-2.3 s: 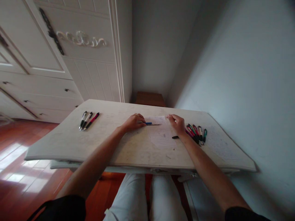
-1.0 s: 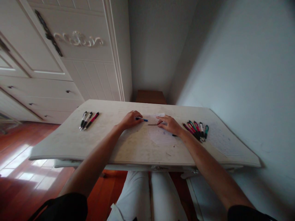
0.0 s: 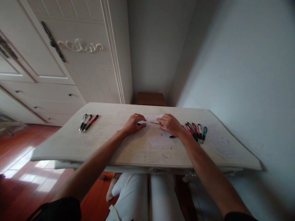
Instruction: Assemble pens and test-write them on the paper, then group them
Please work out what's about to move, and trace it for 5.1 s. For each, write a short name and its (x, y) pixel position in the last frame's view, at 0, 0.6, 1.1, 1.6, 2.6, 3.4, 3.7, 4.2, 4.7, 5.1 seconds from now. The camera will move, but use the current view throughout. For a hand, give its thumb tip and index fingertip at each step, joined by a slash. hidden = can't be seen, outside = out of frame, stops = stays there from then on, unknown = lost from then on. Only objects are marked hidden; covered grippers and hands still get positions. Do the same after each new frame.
blue pen barrel: (140, 124) (142, 124) (144, 124) (143, 122) (141, 123) (144, 120) (143, 120) (145, 122) (147, 124) (147, 124)
thin ink refill: (155, 123) (162, 116) (160, 120) (156, 121) (158, 121) (158, 120) (158, 120) (156, 122) (156, 123) (155, 124)
left hand: (146, 124)/(147, 122) (151, 124)/(152, 124) (148, 121)/(148, 120) (148, 122)/(150, 122) (144, 126)/(143, 123) (145, 122)/(144, 120) (145, 122)/(144, 121) (146, 123)/(146, 122) (148, 125)/(148, 124) (148, 126)/(149, 125)
right hand: (160, 124)/(157, 123) (164, 118)/(160, 117) (160, 121)/(158, 120) (159, 122)/(157, 122) (160, 121)/(158, 121) (160, 121)/(159, 120) (160, 121)/(159, 121) (158, 123)/(156, 122) (156, 124)/(154, 121) (154, 125)/(152, 122)

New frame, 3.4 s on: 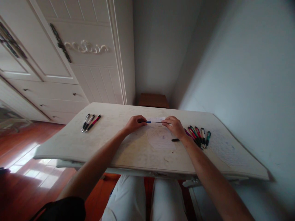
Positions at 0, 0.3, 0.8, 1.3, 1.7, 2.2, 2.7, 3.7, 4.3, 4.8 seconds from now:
blue pen barrel: (146, 122) (145, 122) (147, 124) (149, 126) (149, 127) (149, 129) (148, 125) stops
thin ink refill: (160, 122) (161, 122) (158, 124) (158, 126) (158, 127) (156, 127) (157, 123) (154, 124) stops
left hand: (147, 124)/(146, 122) (147, 124)/(146, 123) (148, 126)/(148, 124) (150, 127)/(150, 127) (150, 128)/(151, 127) (153, 130)/(155, 128) (152, 125)/(153, 125) (148, 125)/(150, 124) stops
right hand: (162, 123)/(161, 123) (162, 123)/(161, 123) (160, 125)/(158, 125) (158, 126)/(156, 123) (157, 127)/(155, 124) (155, 128)/(153, 125) (159, 126)/(159, 116) (162, 123)/(161, 124) (160, 126)/(159, 125) (161, 126)/(159, 124)

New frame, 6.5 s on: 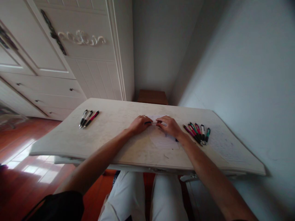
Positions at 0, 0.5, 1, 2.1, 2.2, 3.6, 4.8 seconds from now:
thin ink refill: (154, 123) (154, 119) (153, 116) (154, 120) (154, 120) hidden hidden
black pen grip section: (177, 140) (177, 138) (180, 138) (166, 117) (165, 118) (158, 122) (159, 122)
right hand: (157, 124)/(155, 121) (172, 133)/(173, 130) (176, 136)/(175, 134) (167, 119)/(167, 117) (166, 120)/(166, 118) (158, 123)/(158, 121) (158, 122)/(157, 124)

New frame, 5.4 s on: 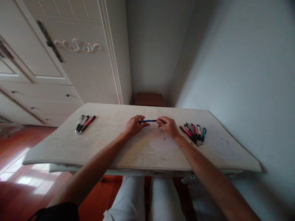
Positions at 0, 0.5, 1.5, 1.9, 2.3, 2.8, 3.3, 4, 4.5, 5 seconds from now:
left hand: (149, 124)/(145, 119) (148, 123)/(148, 122) (146, 119)/(145, 120) (144, 117)/(144, 119) (148, 122)/(145, 112) (148, 122)/(146, 113) (144, 122)/(146, 114) (146, 119)/(145, 117) (147, 121)/(145, 115) (147, 121)/(144, 115)

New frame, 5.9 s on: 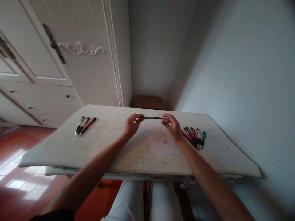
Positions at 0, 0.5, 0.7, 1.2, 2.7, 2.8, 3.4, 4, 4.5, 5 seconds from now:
blue pen barrel: (149, 118) (144, 114) (144, 115) (146, 116) (147, 119) stops
black pen grip section: (159, 118) (153, 112) (154, 114) (155, 116) (155, 120) (156, 120) stops
right hand: (162, 121)/(162, 116) (161, 123)/(161, 122) (160, 124)/(162, 123) (163, 122)/(163, 121) (164, 121)/(163, 119) (164, 121)/(162, 119) stops

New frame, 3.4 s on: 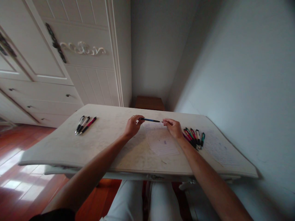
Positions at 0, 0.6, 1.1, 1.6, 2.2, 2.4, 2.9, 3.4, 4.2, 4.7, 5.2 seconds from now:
left hand: (143, 121)/(145, 118) (143, 120)/(144, 118) (145, 122)/(145, 120) (144, 122)/(145, 121) (148, 123)/(150, 123) (147, 125)/(150, 122) (147, 120)/(147, 121) (146, 122)/(146, 116) (145, 121)/(145, 123) (146, 120)/(145, 126) (147, 124)/(148, 123)

